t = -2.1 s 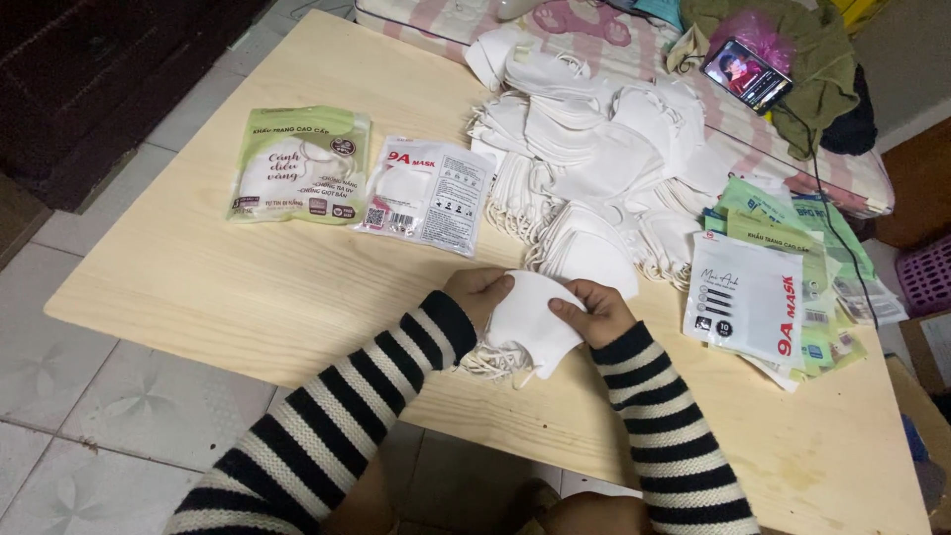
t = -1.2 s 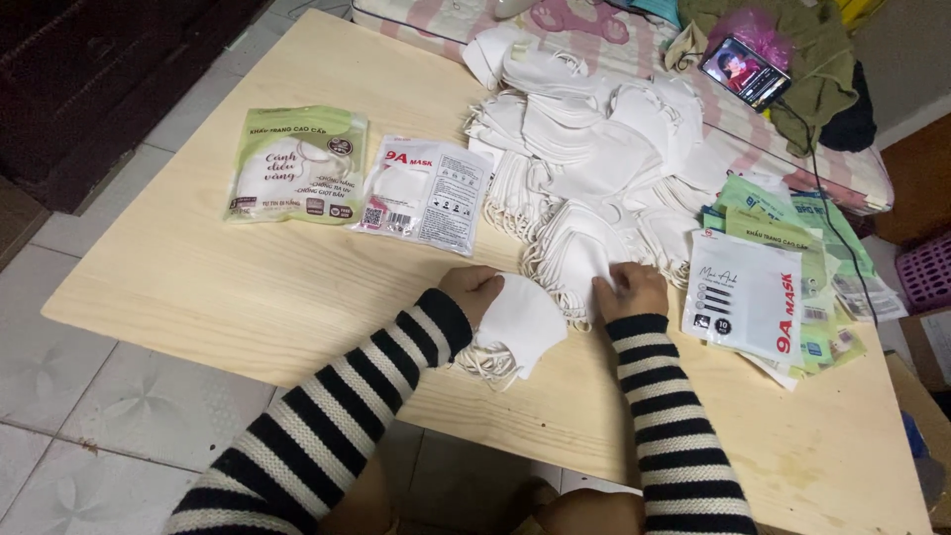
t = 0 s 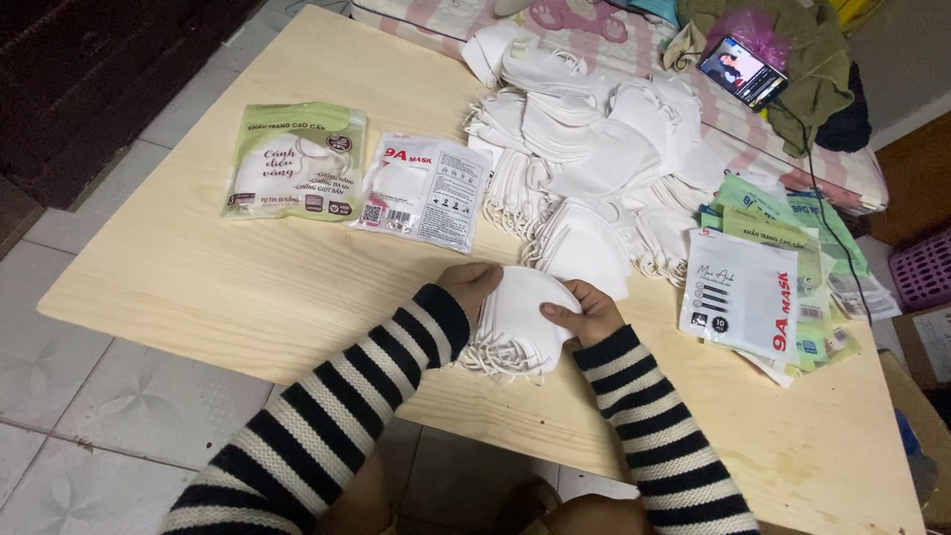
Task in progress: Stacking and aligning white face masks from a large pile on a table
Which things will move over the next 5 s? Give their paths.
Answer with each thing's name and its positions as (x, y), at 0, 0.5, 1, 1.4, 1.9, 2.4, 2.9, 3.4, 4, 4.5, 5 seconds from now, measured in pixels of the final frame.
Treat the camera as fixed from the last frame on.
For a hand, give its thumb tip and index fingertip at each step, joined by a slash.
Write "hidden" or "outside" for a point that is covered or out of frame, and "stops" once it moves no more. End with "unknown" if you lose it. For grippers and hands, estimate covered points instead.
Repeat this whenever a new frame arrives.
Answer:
white face mask: (588, 253) (573, 277) (529, 312) hidden hidden hidden hidden hidden hidden hidden hidden
white face mask: hidden hidden (587, 251) (587, 251) (578, 267) (528, 318) hidden hidden hidden hidden hidden
white face mask: hidden hidden hidden hidden hidden (582, 250) (582, 250) (572, 268) (530, 319) (528, 323) hidden
right hand: (539, 300)/(549, 293) (594, 277)/(602, 266) (543, 293)/(547, 288) (587, 265)/(606, 252) (600, 273)/(616, 270) (540, 322)/(545, 302) (572, 275)/(584, 265) (578, 287)/(590, 286) (547, 305)/(544, 277) (536, 307)/(539, 282) (566, 282)/(571, 268)

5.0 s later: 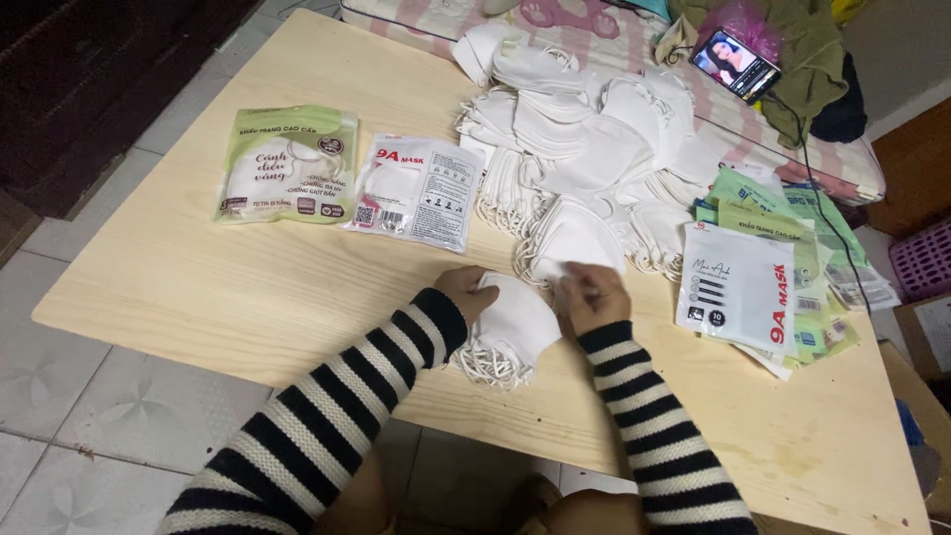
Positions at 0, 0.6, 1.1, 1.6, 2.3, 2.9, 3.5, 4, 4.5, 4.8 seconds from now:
white face mask: (578, 245) (572, 262) (544, 306) hidden hidden hidden hidden hidden hidden hidden
white face mask: hidden hidden (578, 245) (578, 245) (587, 260) (531, 322) hidden hidden hidden hidden
white face mask: hidden hidden hidden hidden hidden (583, 246) (576, 248) (594, 250) (530, 310) (523, 310)
left hand: (499, 285)/(490, 265) (492, 299)/(513, 291) (502, 256)/(498, 284) (496, 282)/(476, 303) (492, 275)/(490, 278) (510, 277)/(523, 284) (503, 276)/(502, 298) (488, 274)/(487, 294) (491, 268)/(491, 275) (495, 271)/(492, 270)
right hand: (562, 279)/(567, 265) (582, 281)/(600, 276) (558, 307)/(563, 301) (569, 273)/(583, 260) (608, 257)/(616, 257) (533, 303)/(542, 306) (582, 275)/(618, 245) (627, 252)/(637, 254) (552, 292)/(561, 292) (554, 277)/(557, 277)

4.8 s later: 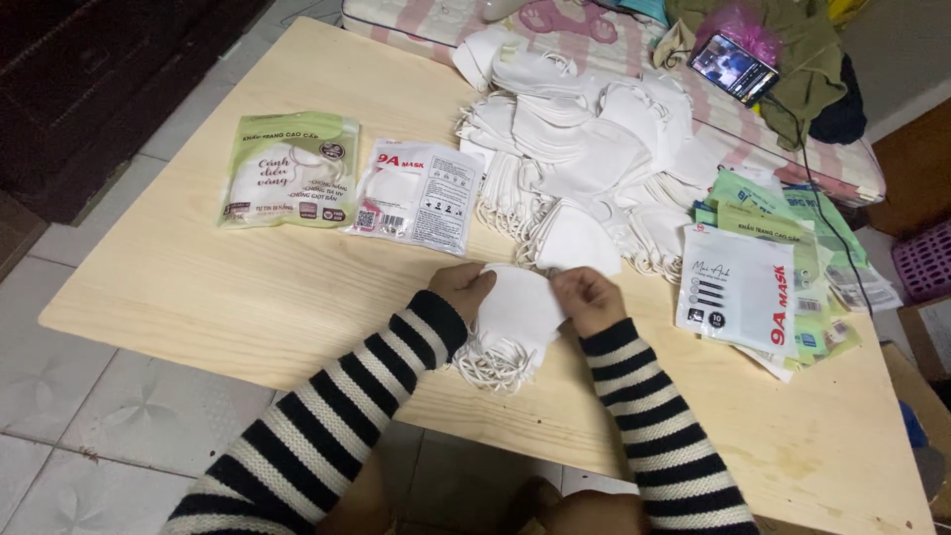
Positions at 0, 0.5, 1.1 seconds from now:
right hand: (554, 277)/(557, 277) (583, 269)/(619, 245) (602, 260)/(611, 258)

